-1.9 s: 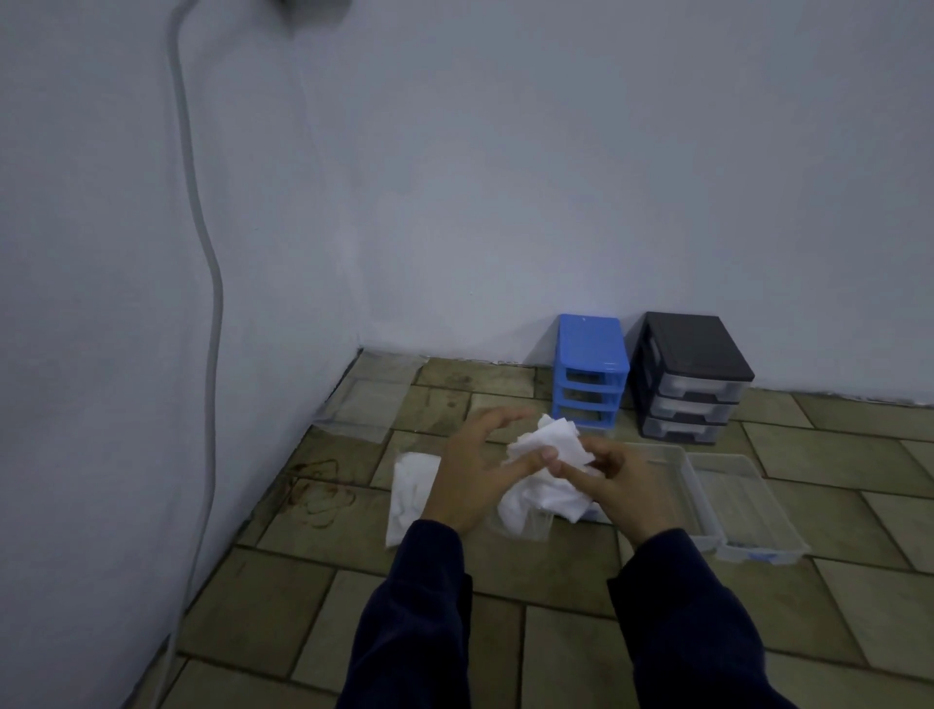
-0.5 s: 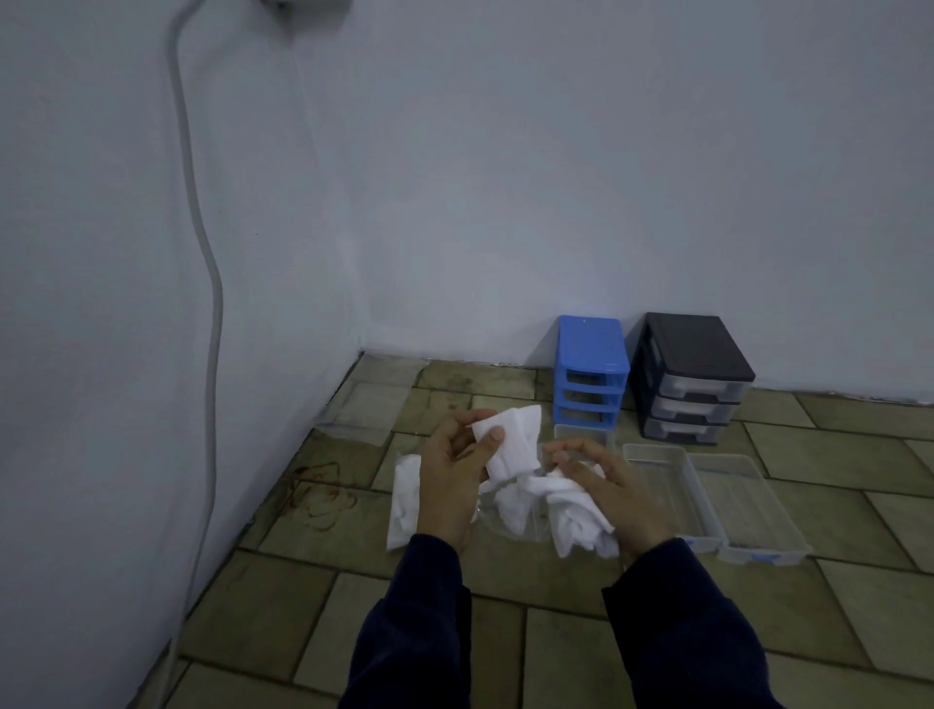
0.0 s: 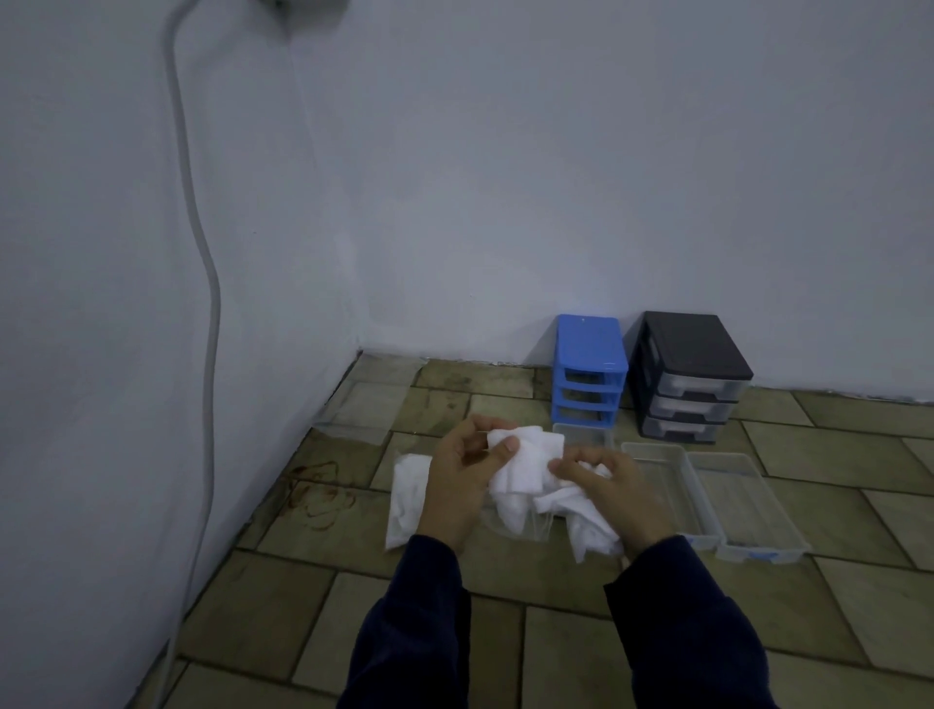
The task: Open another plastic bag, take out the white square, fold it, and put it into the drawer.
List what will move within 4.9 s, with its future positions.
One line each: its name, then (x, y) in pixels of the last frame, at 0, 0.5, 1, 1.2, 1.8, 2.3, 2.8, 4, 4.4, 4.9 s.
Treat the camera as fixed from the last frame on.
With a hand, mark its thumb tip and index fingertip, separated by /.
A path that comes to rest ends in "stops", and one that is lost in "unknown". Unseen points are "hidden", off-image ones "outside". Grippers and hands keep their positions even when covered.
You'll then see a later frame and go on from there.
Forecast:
bunch of white cotton squares: (534, 468) (535, 456) (515, 453) (515, 451) (508, 456) (521, 474) (543, 474) (528, 459) (539, 461) (516, 469)
left hand: (514, 444)/(514, 433) (464, 427)/(469, 422) (483, 438)/(482, 421) (489, 442)/(496, 428) (491, 440)/(490, 431) (447, 461)/(462, 438) (525, 448)/(526, 449) (500, 454)/(494, 426) (499, 441)/(515, 432) (489, 451)/(475, 436)
right hand: (547, 465)/(550, 472) (556, 452)/(560, 464) (519, 451)/(516, 459) (516, 455)/(514, 460) (516, 457)/(519, 462) (532, 450)/(545, 441) (544, 445)/(557, 443) (539, 448)/(552, 470) (542, 449)/(556, 462) (559, 455)/(557, 422)

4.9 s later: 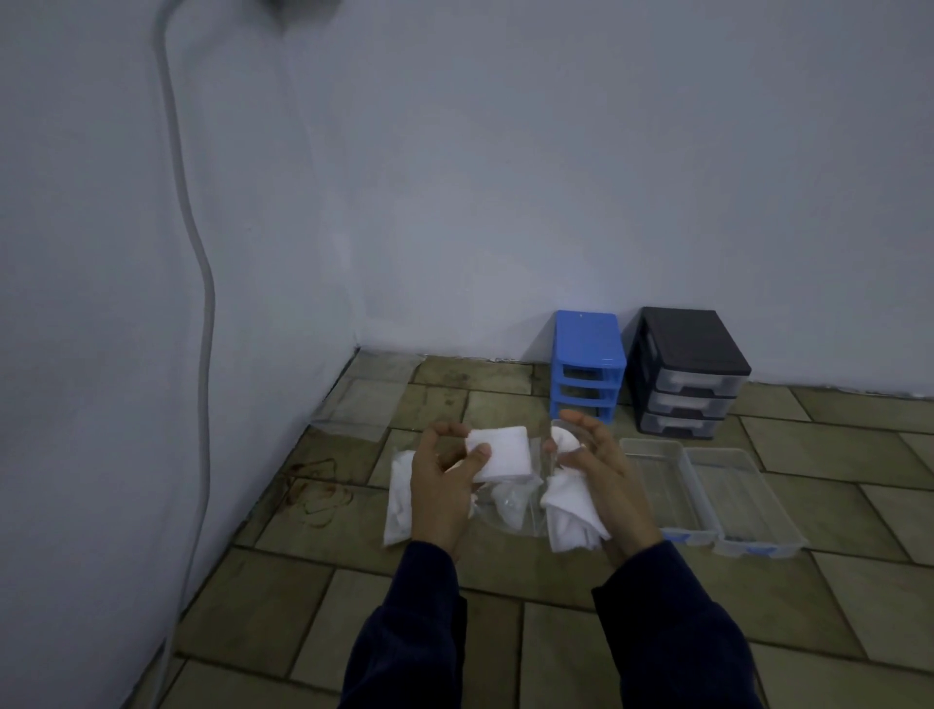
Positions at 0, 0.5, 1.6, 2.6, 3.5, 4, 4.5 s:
bunch of white cotton squares: (514, 465) (554, 484) (540, 453) (524, 451) (554, 444) (554, 454) (547, 450)
left hand: (486, 447)/(473, 432) (544, 454)/(543, 451) (515, 454)/(494, 413) (515, 448)/(497, 421) (542, 443)/(547, 440) (544, 433)/(540, 428) (500, 447)/(511, 425)
right hand: (556, 451)/(554, 418) (526, 469)/(533, 418) (548, 437)/(549, 449) (541, 436)/(556, 451) (561, 436)/(554, 420) (559, 440)/(552, 440) (565, 444)/(563, 449)

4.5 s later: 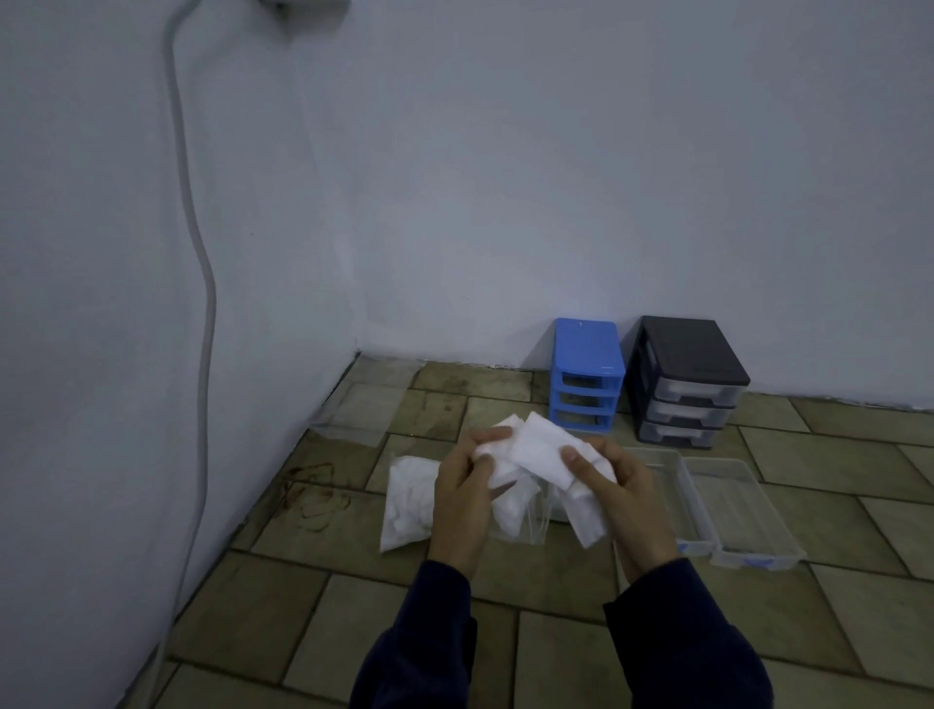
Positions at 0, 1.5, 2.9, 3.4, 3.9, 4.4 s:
bunch of white cotton squares: (544, 458) (545, 482) (541, 492) (546, 489) (541, 488) (515, 478)
left hand: (498, 454)/(509, 432) (525, 477)/(535, 446) (516, 473)/(507, 429) (516, 471)/(528, 439) (522, 476)/(518, 436) (468, 470)/(470, 476)
right hand: (562, 452)/(561, 457) (552, 477)/(571, 483) (528, 483)/(535, 473) (531, 477)/(557, 452) (535, 477)/(558, 463) (580, 479)/(576, 445)

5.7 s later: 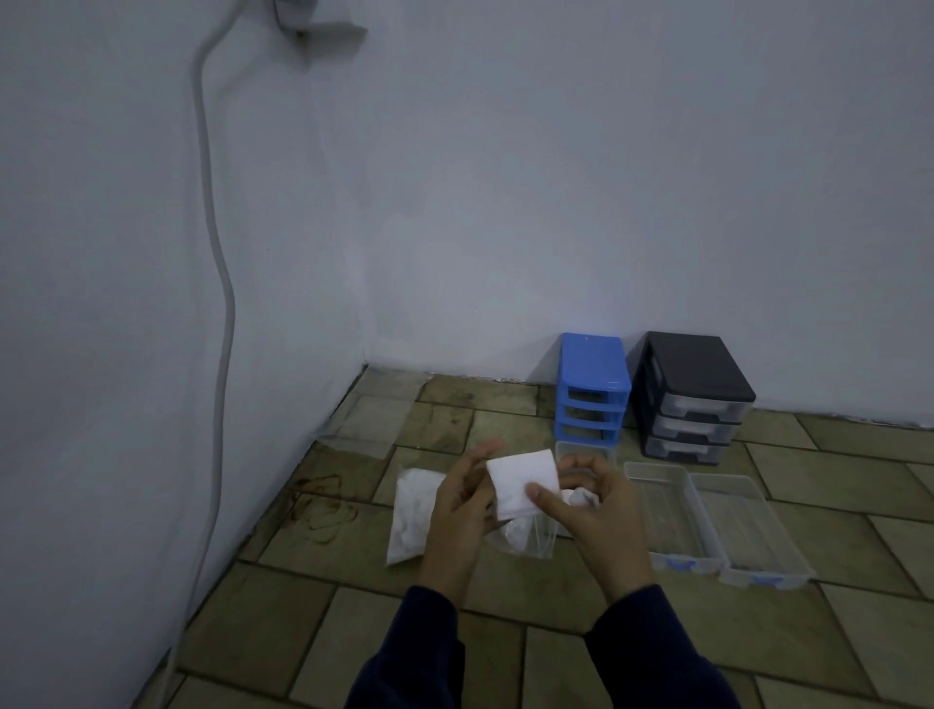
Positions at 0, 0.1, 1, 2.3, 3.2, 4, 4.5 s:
bunch of white cotton squares: (524, 484) (523, 484) (540, 489) (566, 483) (595, 454) (582, 459) (582, 459)
left hand: (498, 482)/(504, 449) (496, 483)/(502, 447) (511, 490)/(500, 456) (554, 479)/(551, 451) (547, 438)/(557, 426) (519, 433)/(530, 424) (519, 439)/(529, 429)
right hand: (525, 488)/(550, 470) (523, 490)/(548, 472) (566, 482)/(576, 451) (570, 482)/(588, 488) (609, 446)/(630, 445) (548, 454)/(566, 427) (544, 467)/(560, 435)

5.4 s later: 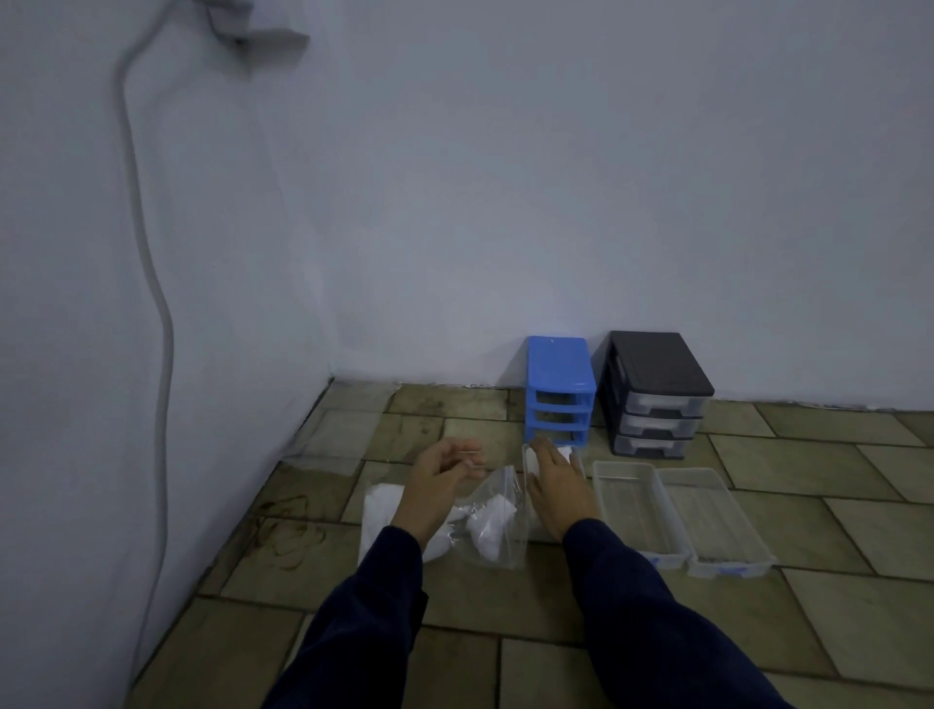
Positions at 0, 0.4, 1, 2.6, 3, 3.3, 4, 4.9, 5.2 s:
clear plastic bag of cotton squares: (450, 523) (450, 523) (435, 526) (437, 515) (442, 513) (448, 514) (461, 511) (491, 528) (460, 541)
loose bunch of white cotton squares: hidden hidden hidden (476, 509) (497, 500) (499, 502) (524, 489) (581, 460) (549, 447)
left hand: (470, 460)/(484, 447) (440, 489)/(447, 472) (420, 537)/(421, 493) (425, 519)/(423, 481) (428, 524)/(422, 481) (453, 521)/(423, 454) (467, 511)/(440, 452) (477, 480)/(505, 448) (537, 433)/(535, 435)
right hand: (529, 470)/(527, 437) (528, 480)/(526, 486) (459, 534)/(467, 518) (463, 500)/(473, 489) (487, 484)/(491, 466) (485, 488)/(493, 485) (530, 463)/(525, 467) (587, 446)/(573, 450) (554, 429)/(544, 427)

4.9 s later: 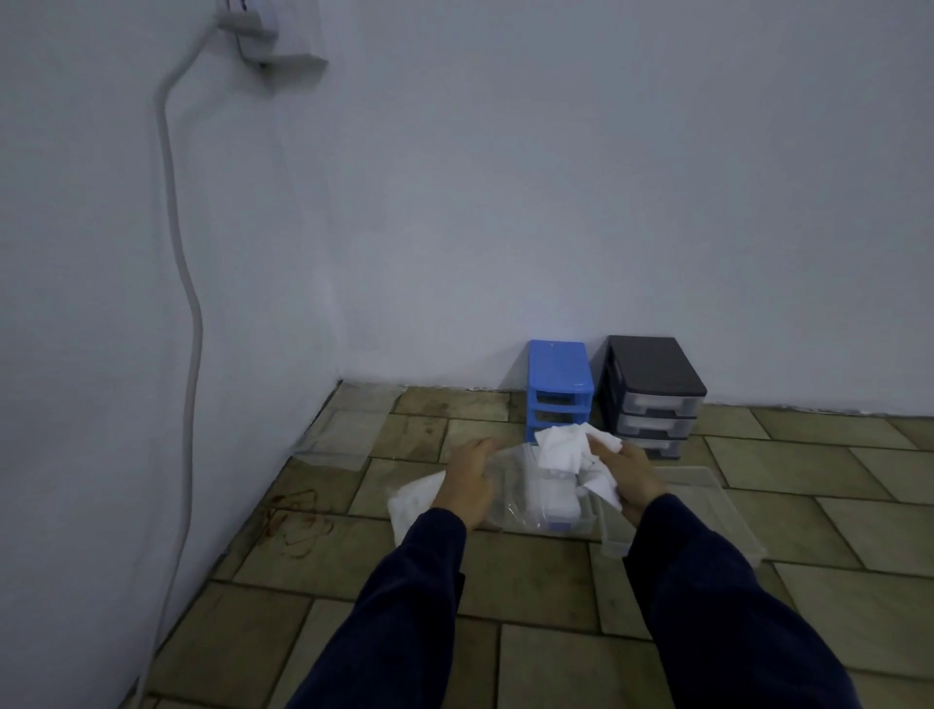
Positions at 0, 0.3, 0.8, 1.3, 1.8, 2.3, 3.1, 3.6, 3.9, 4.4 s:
clear plastic bag of cotton squares: (489, 494) (460, 488) stops
loose bunch of white cotton squares: (578, 455) (546, 441) (524, 424) (532, 402) (529, 413) (535, 449) (547, 458) (555, 455) (539, 458) (536, 471)
left hand: (478, 472)/(505, 443) (535, 426)/(534, 429) (491, 413)/(497, 410) (503, 387)/(517, 383) (505, 396)/(511, 411) (515, 431)/(498, 417) (489, 456)/(498, 438) (494, 454)/(489, 427) (502, 462)/(505, 431) (496, 445)/(509, 440)
right hand: (583, 440)/(570, 444) (552, 423)/(542, 422) (540, 420)/(530, 418) (541, 387)/(527, 395) (529, 404)/(522, 404) (528, 450)/(526, 439) (542, 451)/(544, 432) (552, 451)/(549, 443) (536, 456)/(533, 441) (522, 465)/(530, 452)

